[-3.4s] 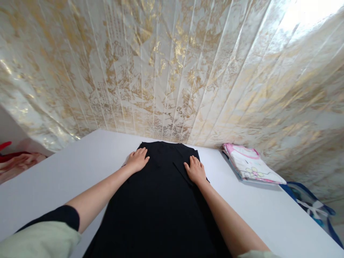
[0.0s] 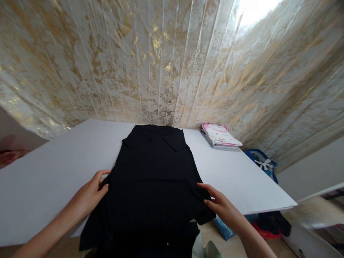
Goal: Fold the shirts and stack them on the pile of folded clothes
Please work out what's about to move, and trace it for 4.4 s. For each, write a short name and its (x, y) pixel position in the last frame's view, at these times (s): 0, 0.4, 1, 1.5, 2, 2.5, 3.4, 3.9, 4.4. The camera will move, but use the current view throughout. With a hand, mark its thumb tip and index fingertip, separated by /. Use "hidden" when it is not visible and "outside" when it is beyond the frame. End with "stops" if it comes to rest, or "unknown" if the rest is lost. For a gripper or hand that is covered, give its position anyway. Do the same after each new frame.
black T-shirt: (154, 172) (154, 174) (155, 174) (156, 175) (153, 175) (157, 163) (156, 159) (156, 154) (156, 155)
left hand: (108, 183)/(110, 174) (103, 184)/(104, 178) (91, 196)/(90, 200) (92, 200)/(85, 206) (138, 146)/(139, 144) (144, 136)/(143, 132) (120, 142)/(121, 143) (108, 173)/(113, 172) (103, 165)/(106, 167)
right hand: (204, 201)/(197, 185) (209, 208)/(202, 206) (210, 210)/(204, 208) (209, 205)/(207, 205) (177, 151)/(177, 146) (174, 140)/(176, 136) (175, 133)/(177, 131) (132, 143)/(131, 139) (130, 147)/(129, 140)

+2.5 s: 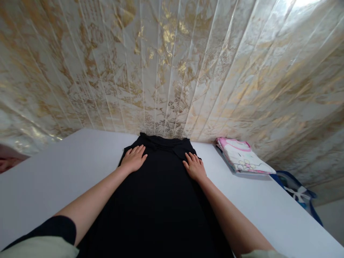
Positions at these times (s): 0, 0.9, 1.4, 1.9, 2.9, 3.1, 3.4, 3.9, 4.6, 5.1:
left hand: (146, 154)/(145, 147) (112, 166)/(114, 167) (82, 233)/(90, 230) (77, 214)/(84, 214) (97, 215)/(91, 217) (88, 218)/(83, 225) (85, 241)/(77, 242) (125, 169)/(132, 168) (140, 167)/(140, 157) (141, 168)/(140, 157)
right hand: (184, 161)/(186, 153) (186, 151)/(187, 146) (128, 167)/(128, 160) (126, 172)/(126, 161) (121, 175)/(128, 159) (115, 177)/(127, 159) (112, 177)/(127, 159) (125, 192)/(131, 173) (159, 181)/(163, 166) (194, 200)/(196, 183)

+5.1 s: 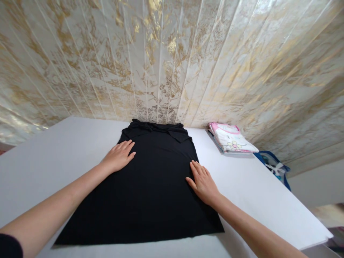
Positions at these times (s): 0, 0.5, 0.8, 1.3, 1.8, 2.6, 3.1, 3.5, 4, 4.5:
left hand: (134, 153)/(134, 144) (148, 180)/(151, 165) (165, 168)/(165, 157) (193, 144)/(193, 140) (194, 145)/(193, 139) (132, 167)/(132, 155) (114, 199)/(116, 178) (86, 208)/(82, 189) (81, 223)/(76, 203) (81, 224)/(69, 233)
right hand: (185, 177)/(187, 163) (183, 199)/(182, 177) (198, 199)/(196, 180) (199, 200)/(197, 180) (207, 221)/(206, 196) (204, 196)/(202, 178) (171, 202)/(170, 180) (206, 197)/(205, 180) (215, 218)/(212, 199) (217, 218)/(221, 223)

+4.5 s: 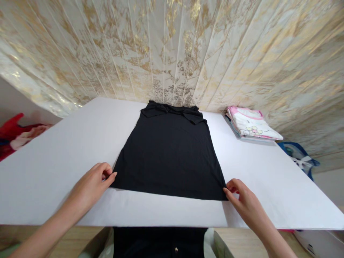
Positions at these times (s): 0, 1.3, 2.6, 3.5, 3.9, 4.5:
black T-shirt: (170, 143) (167, 156) stops
left hand: (117, 173)/(109, 177) (137, 172)/(134, 175) (154, 117)/(155, 116) (172, 111)/(168, 106) (175, 115)/(172, 110) (186, 117)/(187, 117)
right hand: (225, 188)/(228, 192) (212, 186)/(205, 179) (197, 129)/(196, 127) (186, 116)/(189, 111) (189, 113)/(191, 109) (209, 138)/(209, 137)

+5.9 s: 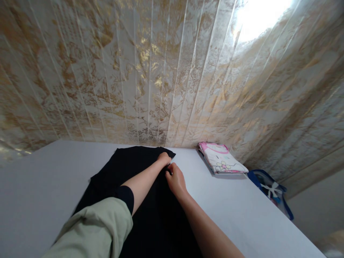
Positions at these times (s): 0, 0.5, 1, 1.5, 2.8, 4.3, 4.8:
black T-shirt: (142, 209) (138, 210) (137, 212) (131, 210) (130, 212) (136, 210) (136, 215)
left hand: (174, 155)/(171, 153) (161, 156)/(159, 157) (160, 154)/(158, 156) (153, 168)/(153, 163) (150, 179)/(154, 178) (97, 179)/(93, 179) (96, 179)/(93, 178)
right hand: (168, 173)/(168, 170) (155, 174)/(154, 171) (150, 181)/(149, 176) (177, 232)/(175, 228) outside (145, 178)/(150, 168) (102, 168)/(107, 170)

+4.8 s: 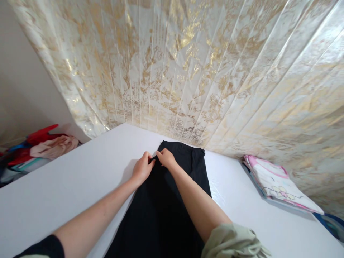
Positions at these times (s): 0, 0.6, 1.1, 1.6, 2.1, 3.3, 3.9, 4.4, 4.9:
black T-shirt: (170, 201) (172, 200) (175, 200) (178, 201) (180, 202) (179, 209) (183, 210) (184, 207) (184, 207)
left hand: (153, 160)/(152, 159) (163, 170)/(165, 165) (163, 182)/(168, 181) (167, 194)/(175, 180) (172, 199)/(176, 182) (140, 257)/(146, 234) outside (157, 228)/(155, 226) (160, 213)/(157, 216)
right hand: (158, 152)/(160, 155) (170, 151)/(170, 151) (180, 152)/(180, 149) (184, 157)/(183, 149) (190, 155)/(192, 149) (192, 175)/(186, 170) (194, 175)/(189, 171) (191, 175)/(188, 168) (191, 171)/(188, 162)

